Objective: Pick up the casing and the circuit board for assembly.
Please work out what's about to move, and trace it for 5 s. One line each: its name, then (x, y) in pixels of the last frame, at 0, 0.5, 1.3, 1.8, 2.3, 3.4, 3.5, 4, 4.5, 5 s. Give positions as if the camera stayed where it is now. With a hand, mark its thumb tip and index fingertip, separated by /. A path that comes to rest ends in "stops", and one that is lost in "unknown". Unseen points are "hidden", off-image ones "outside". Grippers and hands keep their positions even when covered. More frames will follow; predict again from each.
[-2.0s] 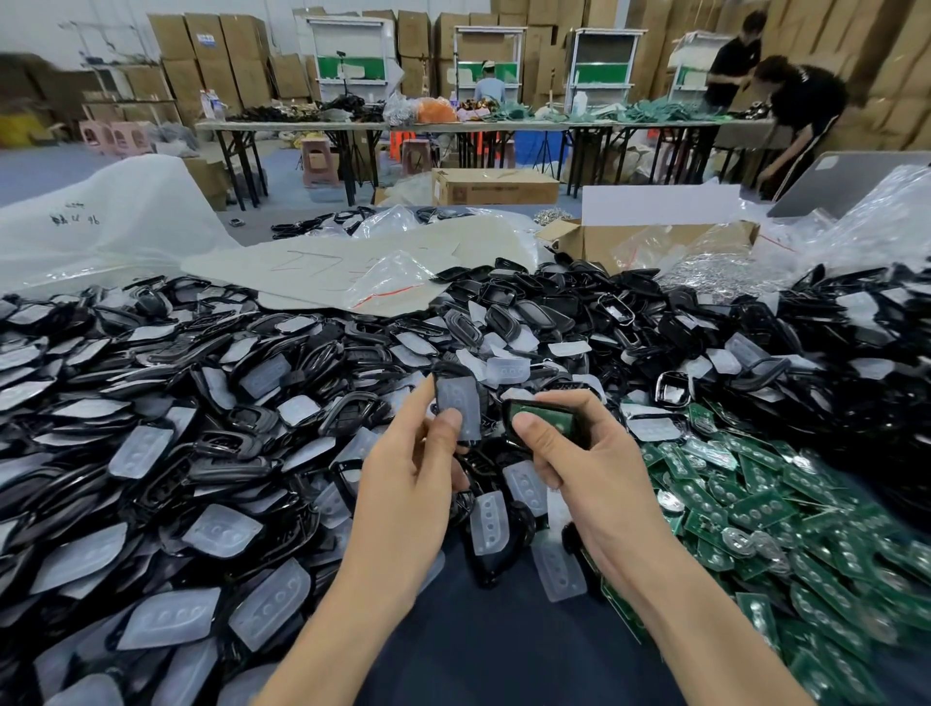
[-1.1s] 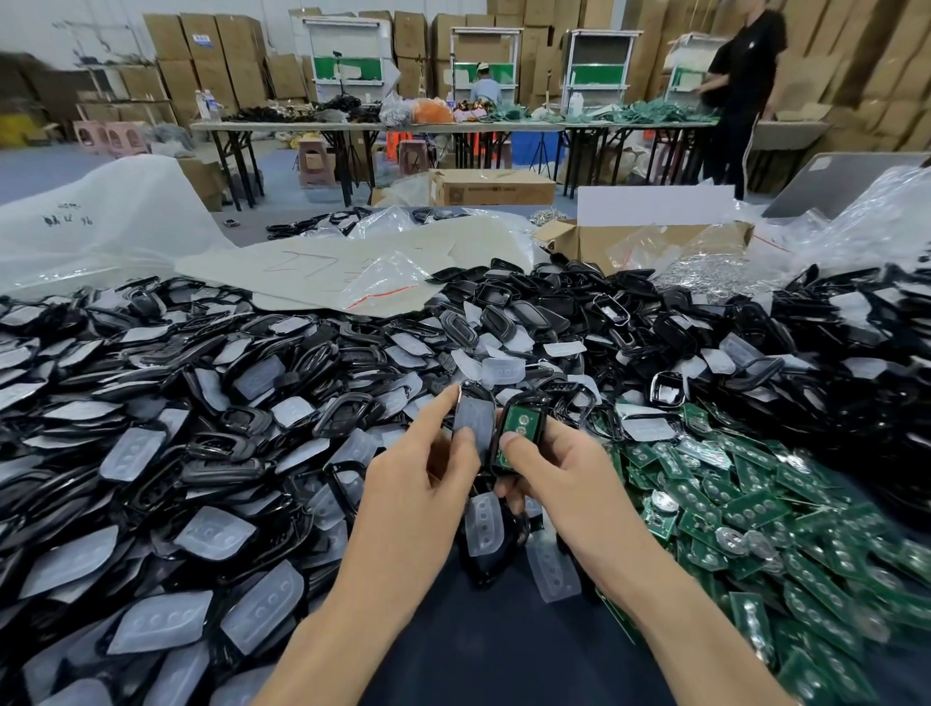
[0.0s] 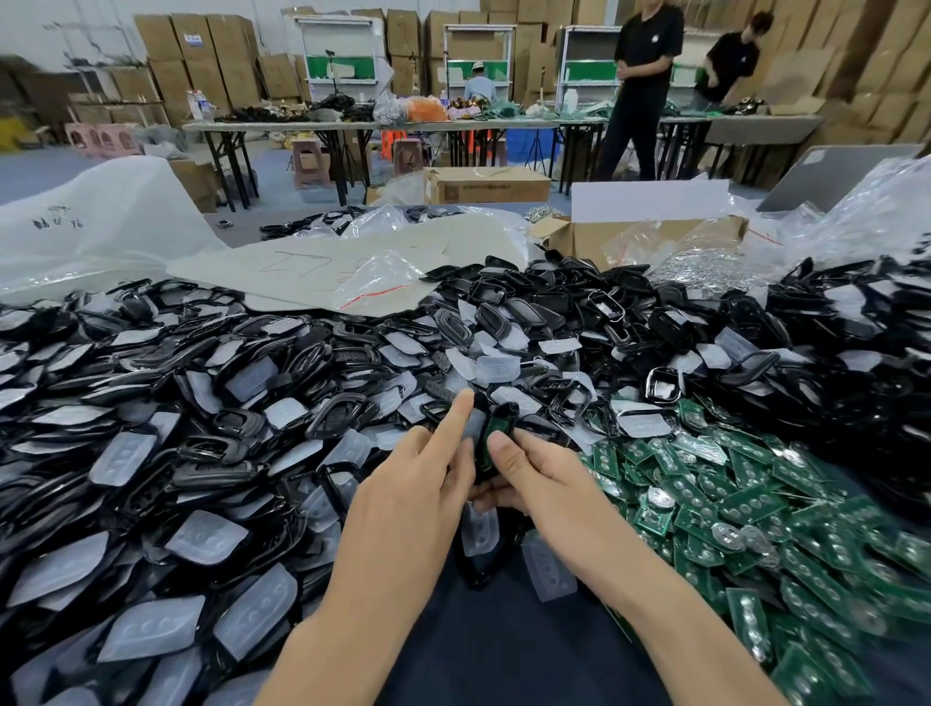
black key fob shell with translucent button pad: (474, 425) (493, 424) (506, 418) (506, 418) (498, 428) (492, 426) (492, 425) (497, 432) stops
black key fob shell with fitted circuit board: (496, 438) (503, 427) (511, 423) (511, 423) (503, 431) (496, 428) (497, 427) (502, 433) stops
left hand: (469, 454)/(468, 388) (491, 463)/(508, 395) (498, 455)/(498, 425) (495, 451)/(494, 417) (499, 463)/(490, 426) (471, 431)/(486, 410) (470, 430)/(485, 409) (467, 436)/(487, 414) (474, 439)/(489, 410) (469, 441)/(490, 419)
right hand: (490, 432)/(463, 456) (487, 425)/(461, 428) (497, 438)/(479, 405) (502, 432)/(477, 404) (520, 402)/(495, 392) (526, 405)/(496, 393) (523, 404)/(498, 390) (488, 440)/(489, 415) (493, 437)/(495, 417) (493, 440)/(492, 423)

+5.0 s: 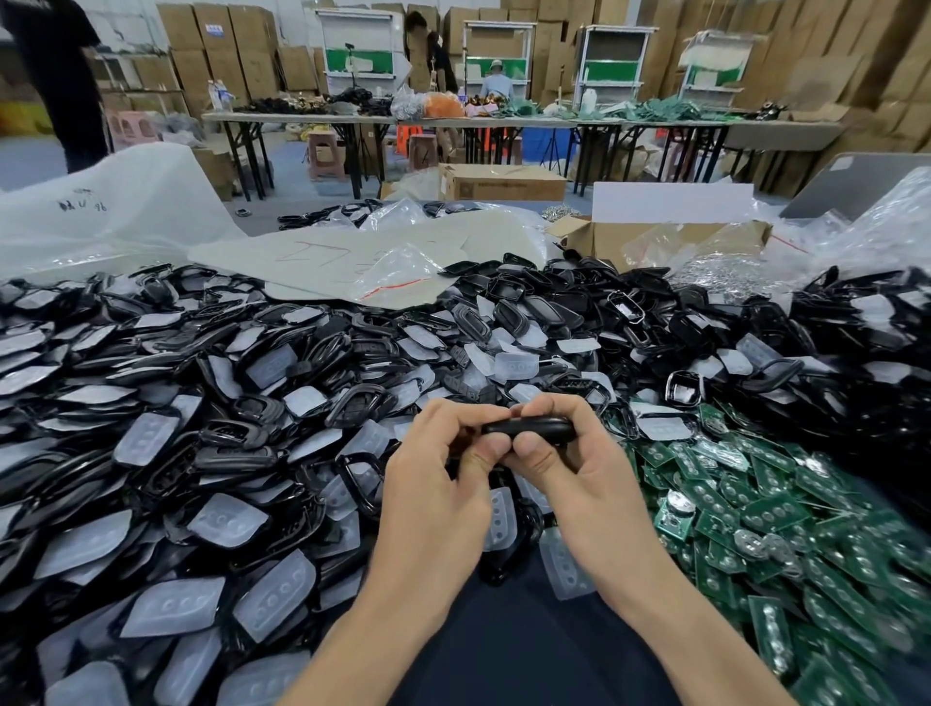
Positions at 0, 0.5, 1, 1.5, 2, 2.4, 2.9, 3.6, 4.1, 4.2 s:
black key fob shell with translucent button pad: (524, 431) (518, 411) (515, 416) (504, 413) (504, 424) (503, 428) (500, 438) (510, 441) (509, 436) (511, 433)
black key fob shell with fitted circuit board: (528, 432) (521, 416) (518, 419) (509, 416) (508, 427) (507, 429) (504, 439) (515, 443) stops
left hand: (492, 436)/(516, 414) (482, 407)/(494, 401) (485, 405)/(509, 415) (492, 420)/(496, 399) (482, 429)/(501, 416) (489, 427)/(504, 411) (488, 422)/(521, 416) (521, 417)/(528, 414) (512, 412)/(521, 415) (507, 407)/(524, 414)
right hand: (518, 436)/(518, 418) (534, 421)/(522, 381) (536, 418)/(541, 396) (534, 417)/(554, 402) (523, 423)/(550, 423) (524, 430)/(547, 430) (536, 416)/(528, 412) (523, 424)/(539, 429) (520, 430)/(533, 437) (521, 429)/(533, 434)

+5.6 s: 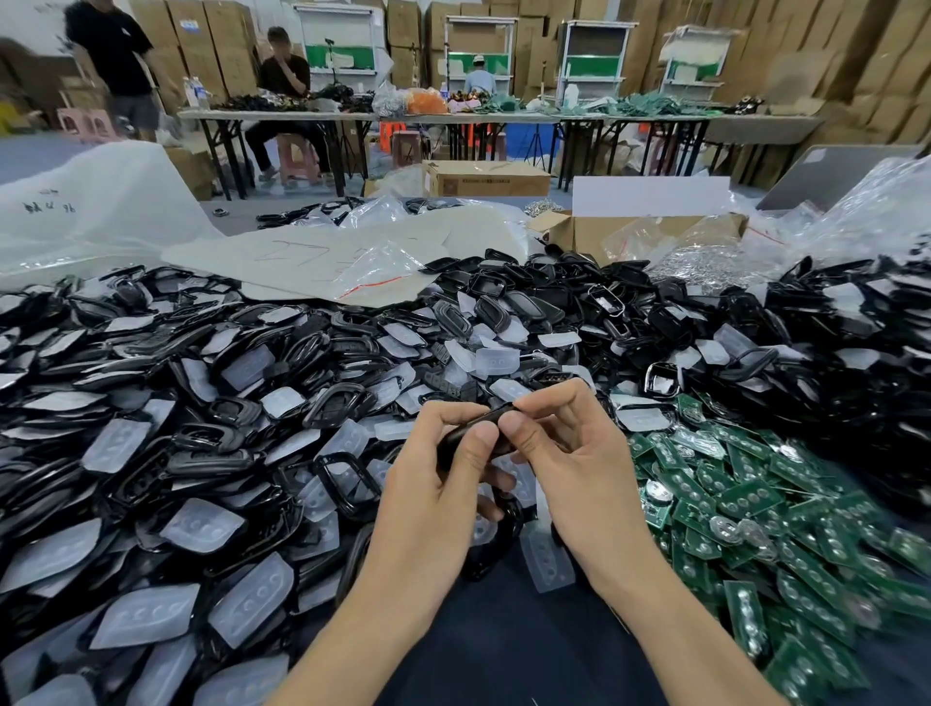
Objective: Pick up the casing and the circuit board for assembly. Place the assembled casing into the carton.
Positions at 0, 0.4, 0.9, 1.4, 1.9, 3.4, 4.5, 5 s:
black key fob shell with translucent button pad: (477, 434) (475, 435) (602, 479) hidden outside hidden hidden hidden
black key fob shell with fitted circuit board: (482, 435) (480, 437) (606, 484) hidden outside hidden hidden hidden
left hand: (490, 425)/(499, 421) (485, 431)/(493, 422) (591, 470)/(592, 449) unknown
right hand: (499, 414)/(516, 410) (496, 419)/(518, 423) (627, 457)/(638, 452) unknown

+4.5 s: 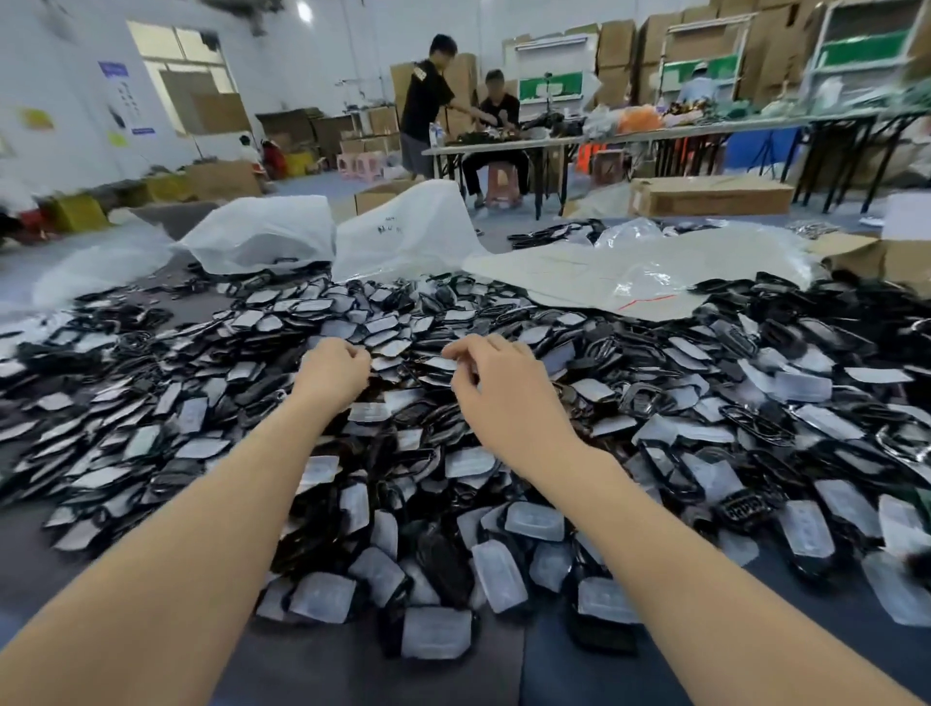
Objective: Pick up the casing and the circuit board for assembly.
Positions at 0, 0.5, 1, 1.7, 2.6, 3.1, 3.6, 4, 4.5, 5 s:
black key fob shell with translucent button pad: hidden hidden (469, 301) (832, 475) (820, 491) (819, 512) (808, 507) (801, 509) (841, 561) (845, 652)
left hand: (356, 352)/(355, 371) (402, 345)/(376, 353) (468, 302)/(455, 301) (844, 477)/(859, 491) (814, 491)/(844, 473) (781, 510)/(810, 458) (773, 503)/(826, 487) (764, 502)/(814, 480) (817, 552)/(853, 537) (777, 530)/(772, 520)
right hand: (461, 362)/(447, 350) (517, 337)/(499, 328) (600, 340)/(578, 325) (847, 470)/(826, 467) (829, 487)/(825, 480) (828, 506)/(832, 490) (801, 514)/(802, 486) (818, 514)/(809, 474) outside/(913, 469) outside

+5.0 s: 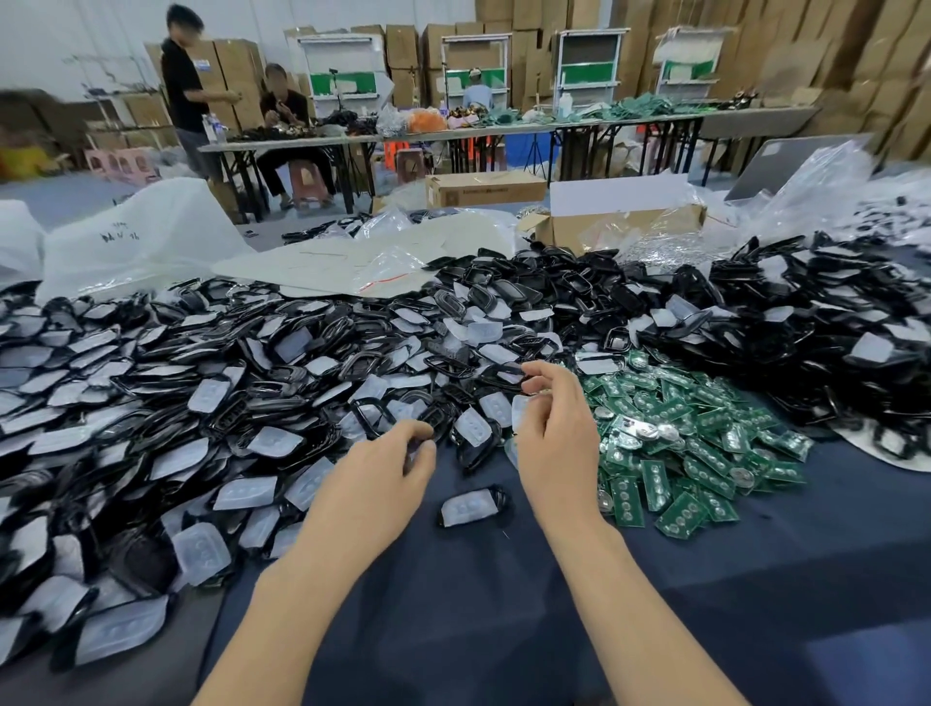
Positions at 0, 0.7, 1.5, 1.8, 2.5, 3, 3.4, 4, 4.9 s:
green circuit board with coin cell: hidden hidden hidden (424, 341) (423, 351) (430, 346) (433, 344) (433, 344) (443, 347)
black key fob back shell: hidden hidden hidden hidden hidden hidden hidden (483, 289) (507, 357)
left hand: (428, 436)/(434, 431) (566, 407)/(553, 385) (553, 374)/(547, 377) (415, 337)/(434, 342) (415, 349)/(420, 336) (429, 344)/(436, 336) (432, 345)/(436, 335) (432, 344)/(437, 334) (446, 352)/(441, 344)
right hand: (542, 398)/(523, 371) (607, 387)/(601, 352) (611, 385)/(609, 348) (596, 383)/(588, 351) (553, 330)/(546, 307) (489, 289)/(491, 280) (478, 277)/(476, 274) (476, 290)/(485, 291) (506, 346)/(500, 335)

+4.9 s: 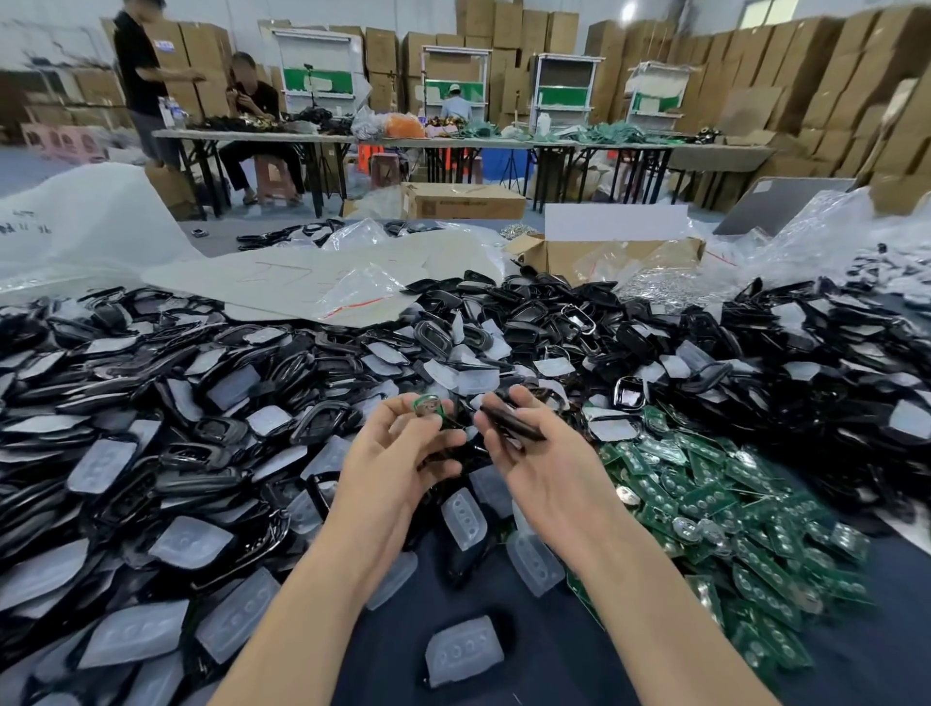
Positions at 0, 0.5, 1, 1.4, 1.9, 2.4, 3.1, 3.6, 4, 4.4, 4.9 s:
green circuit board with coin cell: (432, 410) (435, 413) (442, 404) (443, 402) (456, 414) stops
black key fob back shell: (511, 422) (502, 418) (499, 413) (497, 409) (514, 402) (478, 398) (464, 411) (460, 413) stops
left hand: (435, 416)/(430, 407) (425, 412)/(436, 399) (434, 416)/(427, 388) (434, 415)/(430, 389) (446, 418)/(445, 389) (446, 409)/(443, 387) (441, 414)/(436, 401) (437, 413)/(432, 400) (437, 412)/(432, 400) (439, 412)/(432, 400) (441, 411)/(434, 383)
right hand: (510, 408)/(502, 393) (484, 419)/(485, 396) (496, 420)/(492, 393) (494, 414)/(496, 391) (502, 400)/(505, 388) (482, 412)/(486, 384) (467, 427)/(465, 399) (460, 429)/(464, 404) stops

